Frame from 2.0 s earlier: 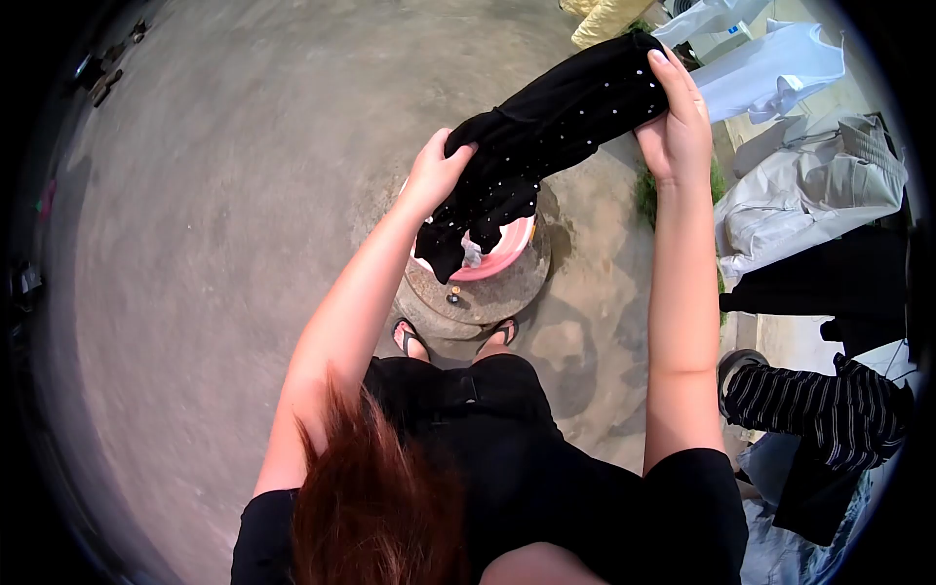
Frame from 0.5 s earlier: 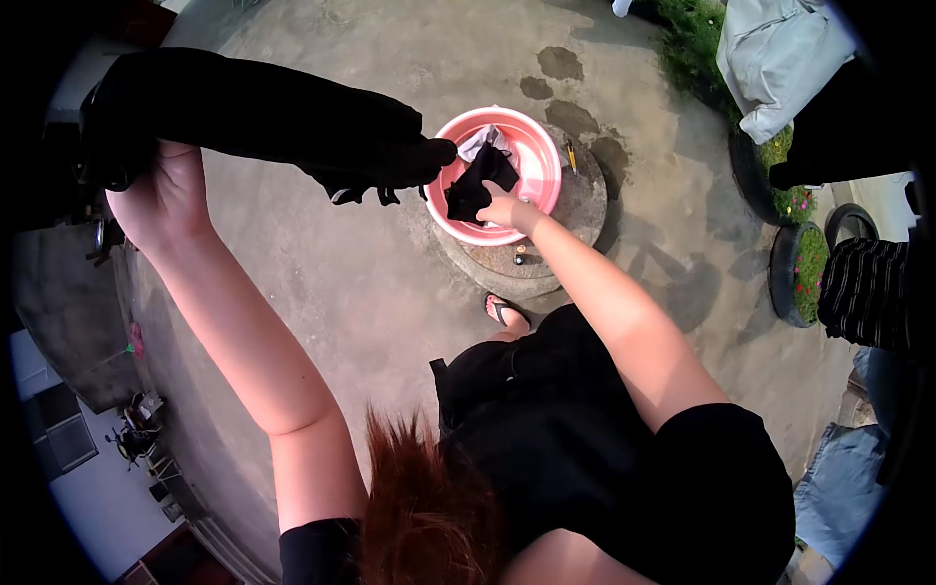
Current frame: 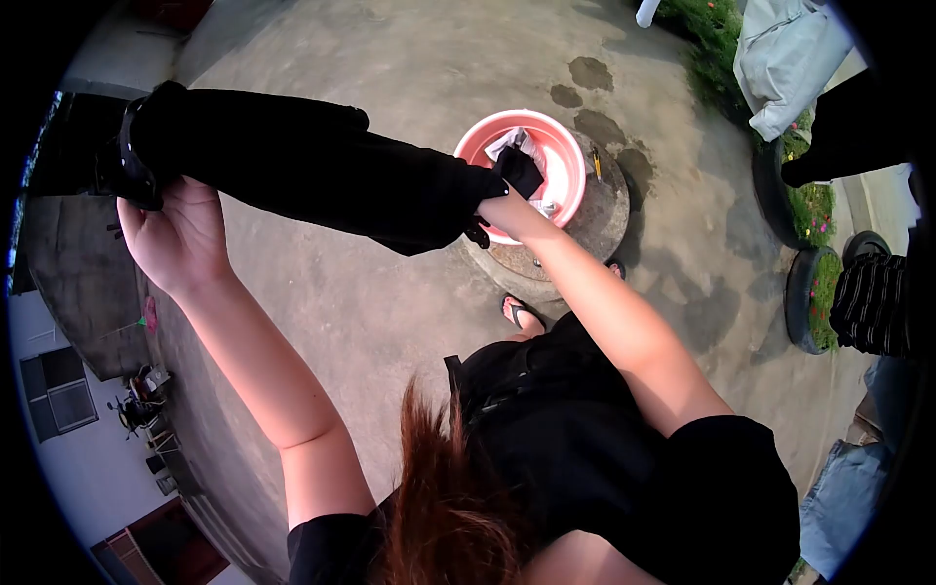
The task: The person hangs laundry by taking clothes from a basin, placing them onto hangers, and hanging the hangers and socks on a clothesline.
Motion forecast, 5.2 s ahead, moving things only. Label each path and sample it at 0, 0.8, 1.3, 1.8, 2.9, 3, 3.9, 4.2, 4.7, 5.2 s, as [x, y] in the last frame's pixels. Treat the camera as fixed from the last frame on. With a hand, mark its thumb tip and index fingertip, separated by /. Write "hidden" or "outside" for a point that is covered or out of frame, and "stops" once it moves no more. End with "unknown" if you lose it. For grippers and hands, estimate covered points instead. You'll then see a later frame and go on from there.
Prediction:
black top with pearl studs: [307, 164] [362, 324] outside outside outside outside outside outside [735, 580] [738, 583]
left hand: [121, 183]/[130, 136] [95, 334]/[88, 318] outside outside/[679, 565] outside/[661, 582] [669, 569]/[680, 561] outside [767, 584]/outside [776, 569]/[781, 568] [771, 583]/[777, 577]
right hand: [457, 194]/[447, 188] [753, 227]/[721, 214] [667, 495]/[706, 456] outside outside outside unknown

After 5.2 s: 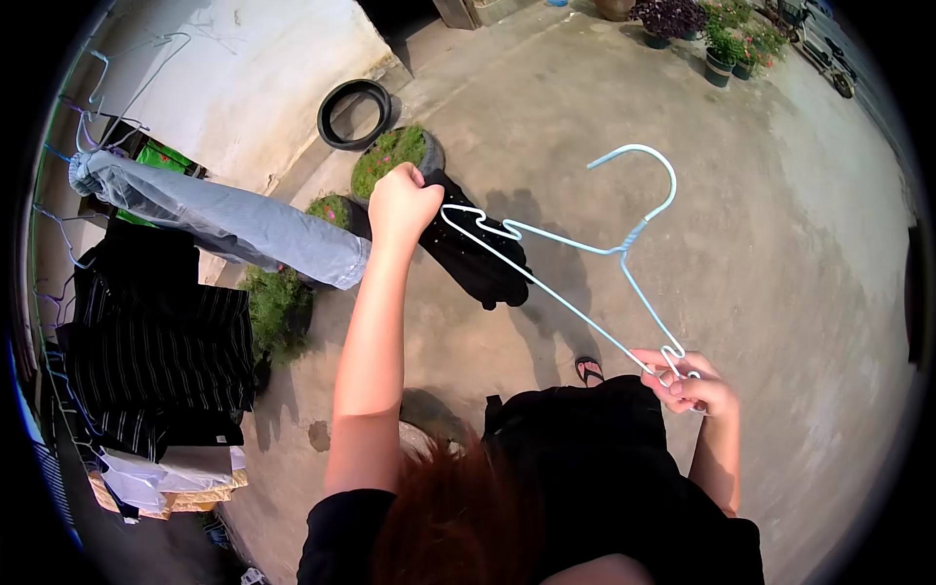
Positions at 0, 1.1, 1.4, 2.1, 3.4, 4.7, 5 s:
black top with pearl studs: [475, 252] [519, 258] [496, 257] [496, 267] [521, 298] [528, 283] [498, 269]
light blue wire hanger: [600, 275] [607, 175] [605, 175] [441, 181] [490, 222] [495, 210] [429, 197]
left hand: [425, 193]/[415, 189] [501, 170]/[475, 172] [485, 160]/[455, 173] [347, 211]/[331, 230] [410, 244]/[390, 249] [431, 240]/[410, 238] [362, 231]/[356, 229]
right hand: [679, 395]/[634, 354] [714, 258]/[636, 281] [552, 281]/[537, 255] [651, 200]/[653, 198] [601, 211]/[611, 215] [562, 197]/[546, 192] [607, 196]/[601, 167]

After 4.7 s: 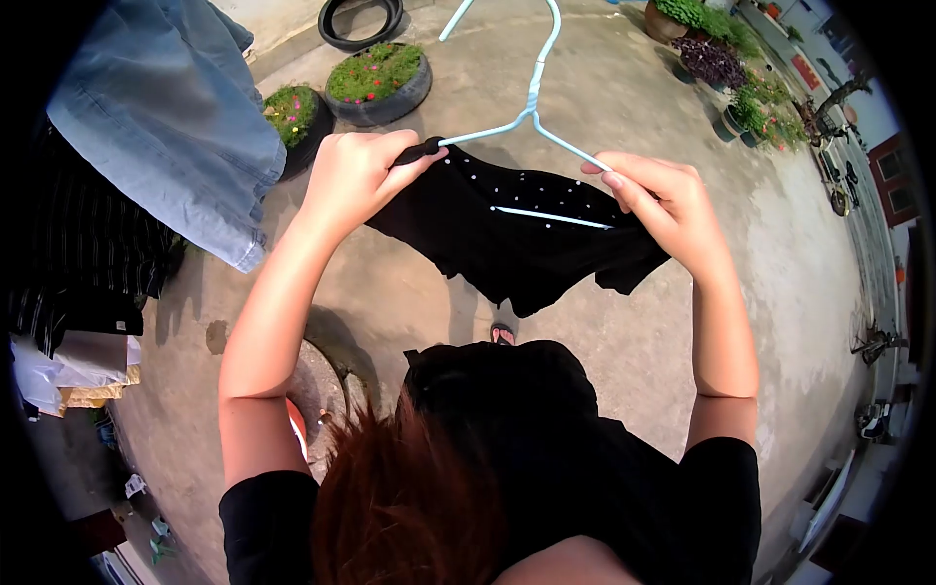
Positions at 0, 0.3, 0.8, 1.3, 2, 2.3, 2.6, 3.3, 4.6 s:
black top with pearl studs: [512, 246] [484, 219] [469, 208] [464, 219] outside outside outside [379, 53] hidden
light blue wire hanger: [532, 158] [461, 111] [424, 104] [475, 60] hidden hidden hidden hidden hidden
left hand: [433, 161]/[408, 150] [357, 121]/[349, 117] [309, 131]/[302, 128] [284, 119]/[259, 88] [268, 284]/[276, 283] [255, 328]/[263, 329] [279, 354]/[289, 357] [351, 433]/[363, 431] [272, 538]/[276, 534]
right hand: [611, 178]/[594, 165] [643, 197]/[643, 166] [677, 196]/[671, 116] [633, 161]/[616, 149] unknown

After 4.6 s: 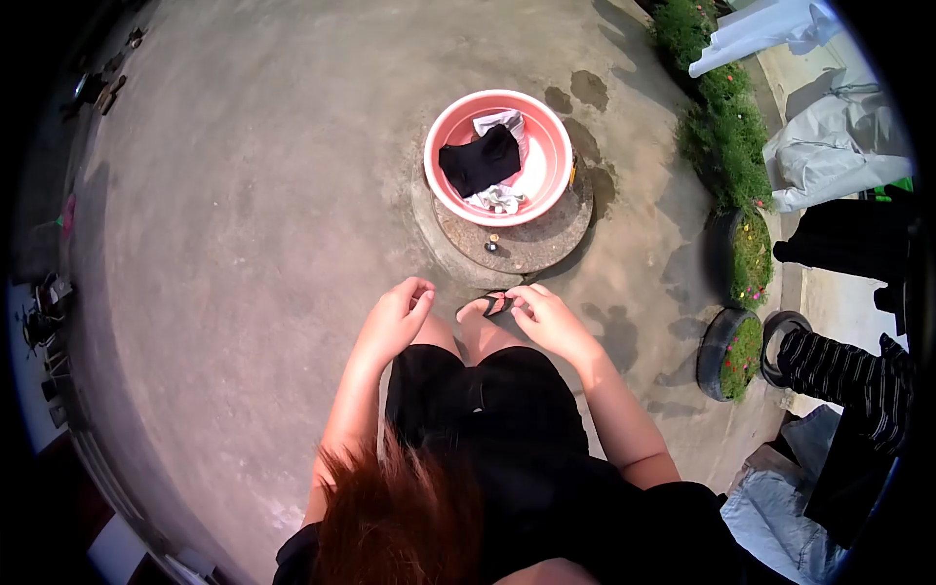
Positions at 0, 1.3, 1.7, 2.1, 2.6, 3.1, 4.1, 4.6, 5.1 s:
small black garment: [480, 161] [475, 175] [485, 183] [504, 176] [514, 179] stops
brown shorts: hidden [470, 135] [470, 135] [470, 135] [478, 143] [475, 129] [496, 86] [506, 311] [489, 555]
left hand: [429, 294]/[428, 289] [403, 204]/[404, 207] [412, 202]/[414, 206] [421, 203]/[423, 208] [399, 208]/[402, 212] [395, 186]/[399, 189] [444, 98]/[465, 110] [496, 267]/[500, 268] [558, 531]/[598, 531]
right hand: [517, 311]/[512, 296] [494, 163]/[495, 161] [502, 176]/[505, 170] [508, 154]/[509, 141] [471, 162]/[473, 156] [495, 133]/[495, 128] [557, 82]/[547, 68] [529, 384]/[528, 358] [450, 580]/outside

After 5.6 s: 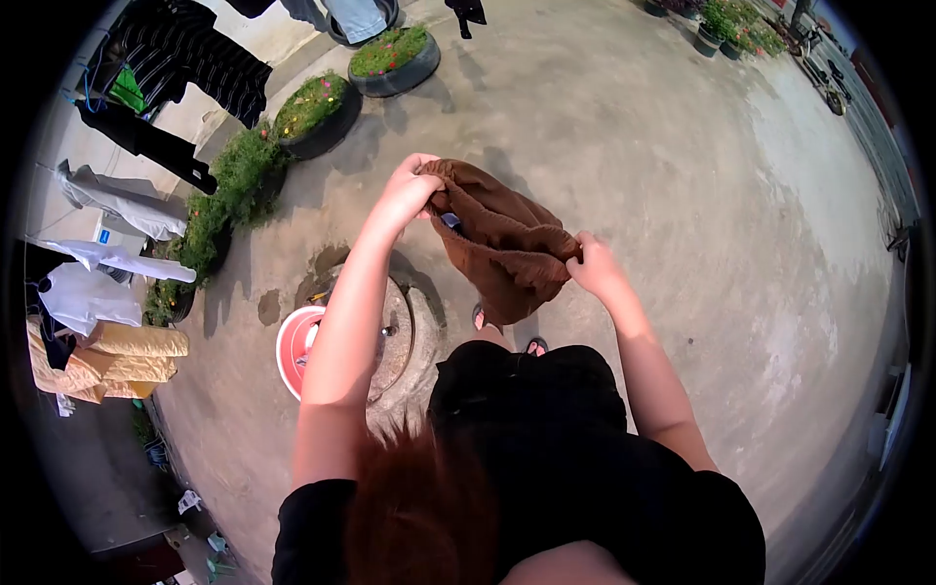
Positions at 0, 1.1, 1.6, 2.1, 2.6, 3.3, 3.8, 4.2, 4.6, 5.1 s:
brown shorts: [500, 241] [486, 129] [452, 96] [453, 110] [494, 157] [428, 155] [439, 121] [485, 73] outside [459, 8]
left hand: [437, 180]/[442, 167] [455, 126]/[458, 118] [353, 64]/[369, 58] [360, 115]/[387, 97] [476, 158]/[469, 161] [342, 116]/[355, 119] [373, 118]/[384, 123] [420, 52]/[427, 44] outside [467, 16]/outside
right hand: [569, 260]/[575, 242] [499, 70]/[489, 56] [559, 102]/[562, 83] [544, 63]/[534, 53] [494, 90]/[476, 76] [533, 158]/[533, 142] [548, 85]/[549, 84] [575, 66]/[563, 59] outside unknown

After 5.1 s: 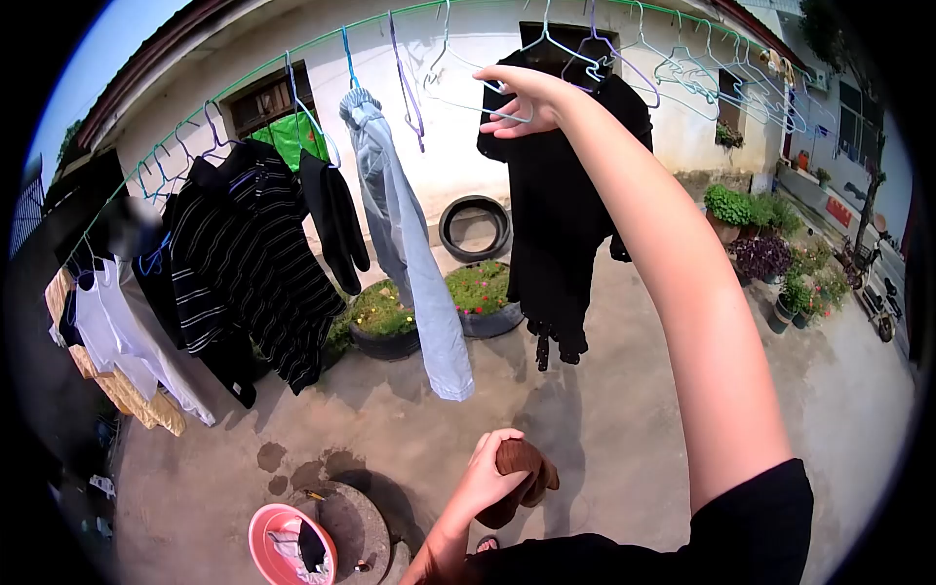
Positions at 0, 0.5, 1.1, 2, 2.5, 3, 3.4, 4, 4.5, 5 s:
brown shorts: [518, 480] [512, 463] [531, 423] [538, 437] [565, 440] [551, 471] [541, 472] [540, 466] [557, 467] [553, 476]
light blue wire hanger: [465, 80] [520, 109] [593, 474] [568, 470] [572, 446] [581, 443] [550, 447] [513, 454] [535, 461] [532, 466]
left hand: [526, 472]/[519, 436] [515, 434]/[507, 414] [525, 392]/[513, 381] [530, 407]/[525, 391] [557, 425]/[556, 409] [569, 436]/[552, 437] [540, 441]/[536, 431] [492, 448]/[486, 442] [510, 461]/[504, 453] [513, 460]/[504, 449]
right hand: [476, 78]/[504, 96] [562, 152]/[547, 165] [632, 548]/[623, 541] [604, 527]/[596, 517] [631, 511]/[608, 503] [593, 480]/[598, 480] [592, 477]/[586, 479] [639, 452]/[639, 463] [611, 457]/[616, 452] [597, 481]/[609, 474]

